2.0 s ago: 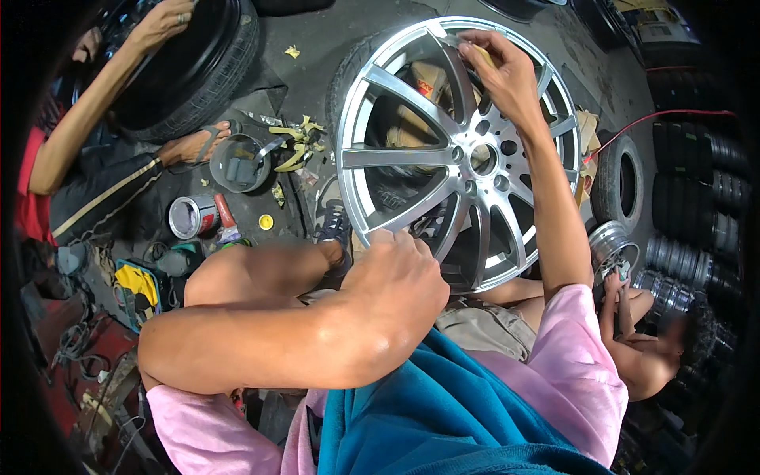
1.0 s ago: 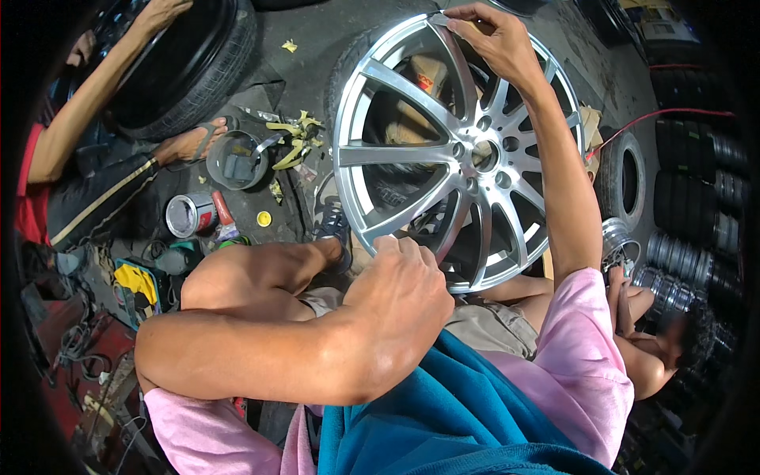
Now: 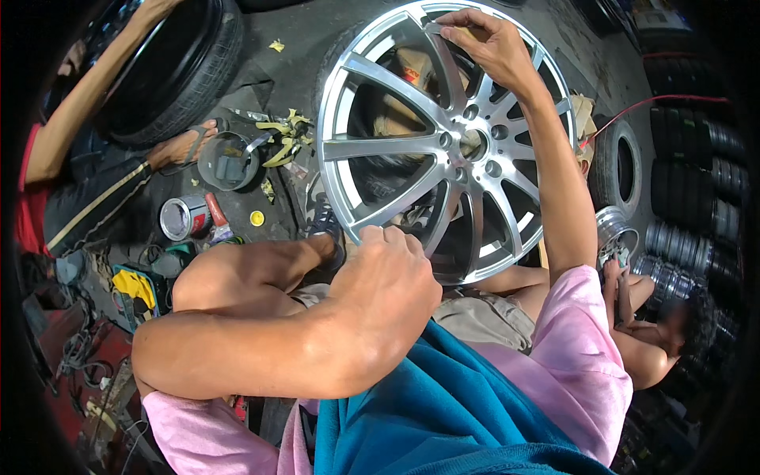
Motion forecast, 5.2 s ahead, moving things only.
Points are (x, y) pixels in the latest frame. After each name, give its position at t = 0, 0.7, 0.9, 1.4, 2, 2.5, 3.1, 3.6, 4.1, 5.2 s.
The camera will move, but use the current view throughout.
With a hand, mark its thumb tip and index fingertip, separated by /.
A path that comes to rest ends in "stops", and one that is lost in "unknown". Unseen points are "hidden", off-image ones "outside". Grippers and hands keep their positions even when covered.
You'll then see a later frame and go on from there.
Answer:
scraper blade with yellow taped handle: (446, 31) (464, 85) (467, 88) (470, 102) (466, 115) (448, 138) (456, 185) (451, 170) (436, 130) (421, 114)
left hand: (391, 300)/(391, 287) (390, 296)/(389, 282) (394, 296)/(392, 283) (395, 296)/(392, 282) (401, 303)/(388, 281) (402, 305)/(387, 287) (452, 200)/(434, 173) (435, 129)/(409, 142) (433, 158)/(440, 138) (415, 160)/(418, 142)
right hand: (445, 32)/(442, 23) (467, 88)/(465, 76) (470, 92)/(468, 80) (470, 107)/(469, 97) (463, 116)/(465, 108) (448, 121)/(450, 121) (458, 174)/(455, 158) (447, 182)/(445, 165) (434, 137)/(440, 121) (416, 128)/(425, 107)

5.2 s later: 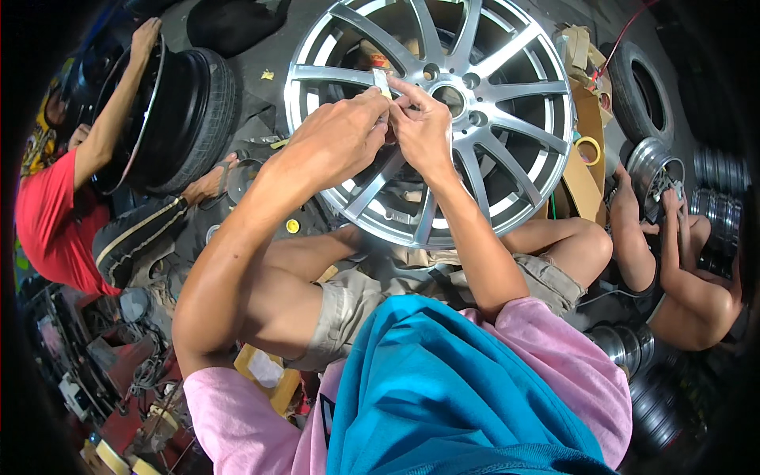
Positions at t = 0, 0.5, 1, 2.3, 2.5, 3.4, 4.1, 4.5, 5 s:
scraper blade with yellow taped handle: (382, 89) (339, 79) (311, 78) (413, 108) (407, 105) (377, 88) (376, 87) (373, 87) (360, 81)
left hand: (378, 130)/(380, 114) (336, 117)/(337, 99) (306, 112)/(307, 97) (318, 105)/(323, 100) (316, 108)/(319, 104) (310, 111)/(299, 124) stops
right hand: (382, 103)/(385, 82) (336, 88)/(341, 71) (308, 86)/(314, 67) (411, 104)/(418, 90) (401, 103)/(408, 88) (375, 94)/(383, 78) (371, 94)/(378, 75) (369, 95)/(377, 75) (355, 89)/(362, 72)

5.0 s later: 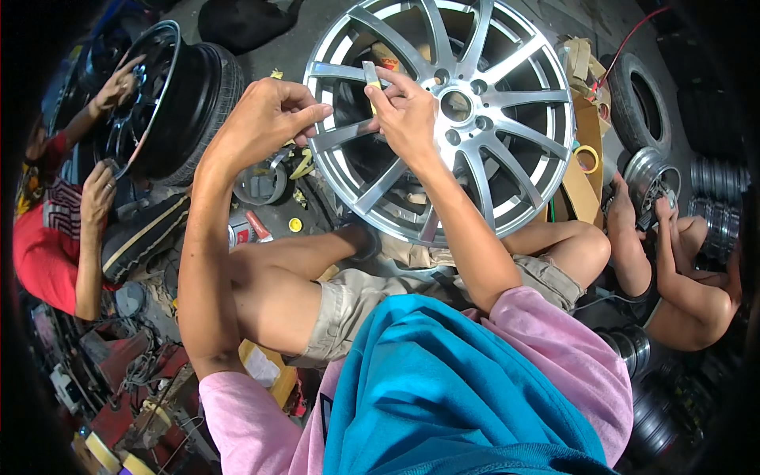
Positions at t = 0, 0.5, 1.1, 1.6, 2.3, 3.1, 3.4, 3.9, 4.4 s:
silver alloy wheel rim: (444, 110) (444, 110) (445, 106) (441, 100) (446, 98) (422, 112) (416, 122) (403, 125) (405, 123)
scraper blade with yellow taped handle: (373, 83) (360, 81) (414, 78) (578, 181) (565, 180) (563, 105) (482, 40) (312, 56) (303, 52)
left hand: (327, 110)/(315, 122) (325, 112)/(307, 128) (317, 103)/(309, 100) (361, 134)/(355, 116) (385, 133)/(369, 119) (394, 197)/(377, 184) (398, 217)/(397, 212) (406, 269)/(396, 235) (404, 270)/(407, 225)
right hand: (369, 90)/(375, 74) (352, 86)/(360, 70) (415, 76)/(417, 61) (562, 170)/(565, 176) (546, 167)/(550, 171) (545, 100)/(559, 94) (483, 53)/(480, 45) (310, 52)/(308, 41) (303, 48)/(304, 44)

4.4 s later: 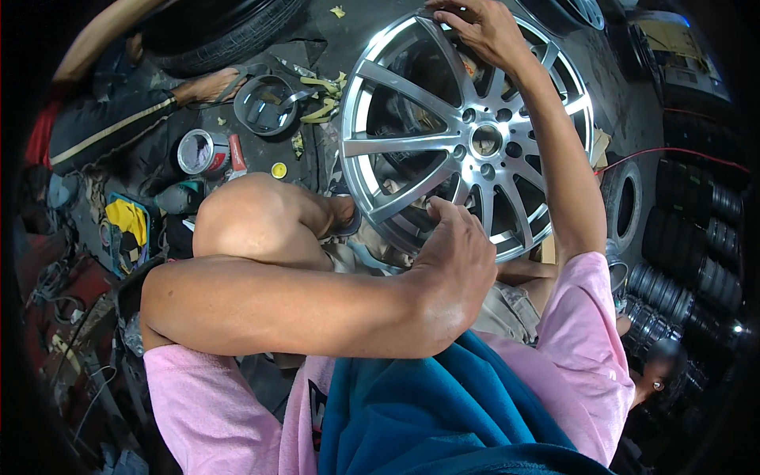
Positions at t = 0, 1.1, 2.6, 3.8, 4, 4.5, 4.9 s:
scraper blade with yellow taped handle: (433, 15) (456, 42) (477, 101) (475, 157) (475, 170) (463, 160) (477, 158)
left hand: (450, 279)/(468, 238) (450, 274)/(458, 240) (438, 265)/(434, 257) (487, 176)/(474, 142) (476, 150)/(451, 131) (467, 146)/(425, 129) (479, 44)/(422, 62)
right hand: (441, 14)/(437, 10) (460, 40)/(457, 32) (478, 101)/(479, 96) (486, 145)/(482, 139) (477, 173)/(474, 163) (467, 149)/(466, 135) (473, 169)/(472, 157)

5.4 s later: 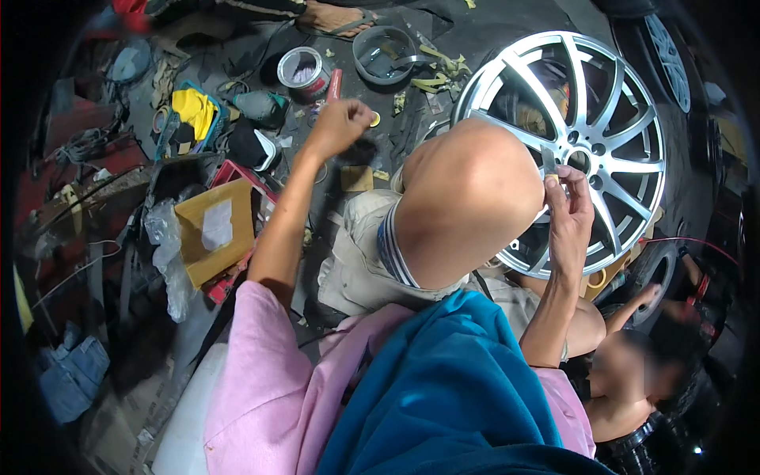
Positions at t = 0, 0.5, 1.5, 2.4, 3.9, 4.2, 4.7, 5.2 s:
scraper blade with yellow taped handle: (550, 172) (550, 181) (547, 192) hidden (571, 107) (604, 99) (592, 77) (590, 77)
left hand: (369, 115)/(365, 116) (354, 138)/(350, 140) (370, 133)/(371, 131) (368, 130)/(368, 130) (538, 57)/(540, 61) (555, 87)/(556, 96) (554, 99)/(553, 109) (553, 97)/(554, 108)
right hand: (550, 178)/(552, 170) (551, 188)/(554, 182) (547, 198)/(550, 193) (538, 194)/(542, 192) (550, 75)/(557, 69) (586, 76)/(590, 76) (577, 65)/(584, 68) (575, 66)/(583, 66)

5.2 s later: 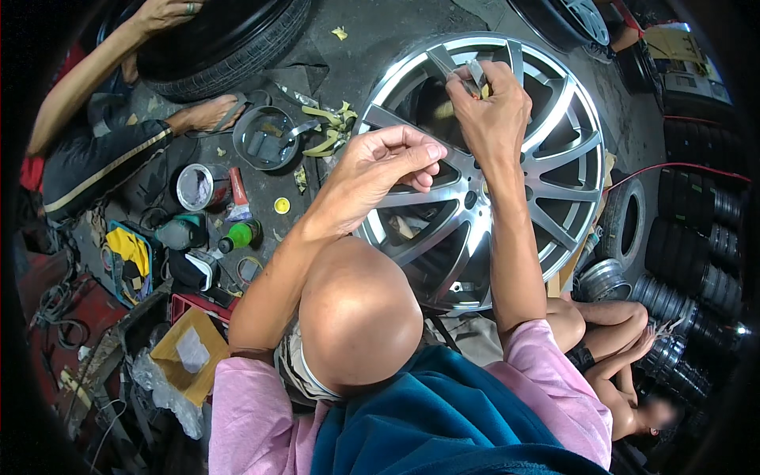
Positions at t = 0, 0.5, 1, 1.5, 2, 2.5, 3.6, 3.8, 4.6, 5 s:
scraper blade with yellow taped handle: (481, 83) (482, 84) (482, 84) (451, 132) (465, 196) hidden hidden hidden hidden hidden
beige rag: hidden hidden hidden hidden (441, 335) (434, 320) (412, 302) (455, 342) (530, 346) (518, 451)
left hand: (432, 149)/(441, 156) (432, 148)/(439, 154) (433, 149)/(439, 154) (386, 119)/(402, 114) (306, 172)/(309, 168) (282, 233)/(284, 234) (280, 253)/(282, 253) (283, 248)/(285, 247) (279, 226)/(272, 230) (286, 265)/(296, 235)
right hand: (458, 79)/(470, 72) (459, 78)/(469, 74) (459, 78)/(470, 75) (404, 122)/(412, 117) (428, 186)/(435, 177) (445, 329)/(446, 311) (448, 322)/(450, 311) (482, 326)/(478, 320) (624, 348)/(622, 325) (550, 391)/(552, 370)

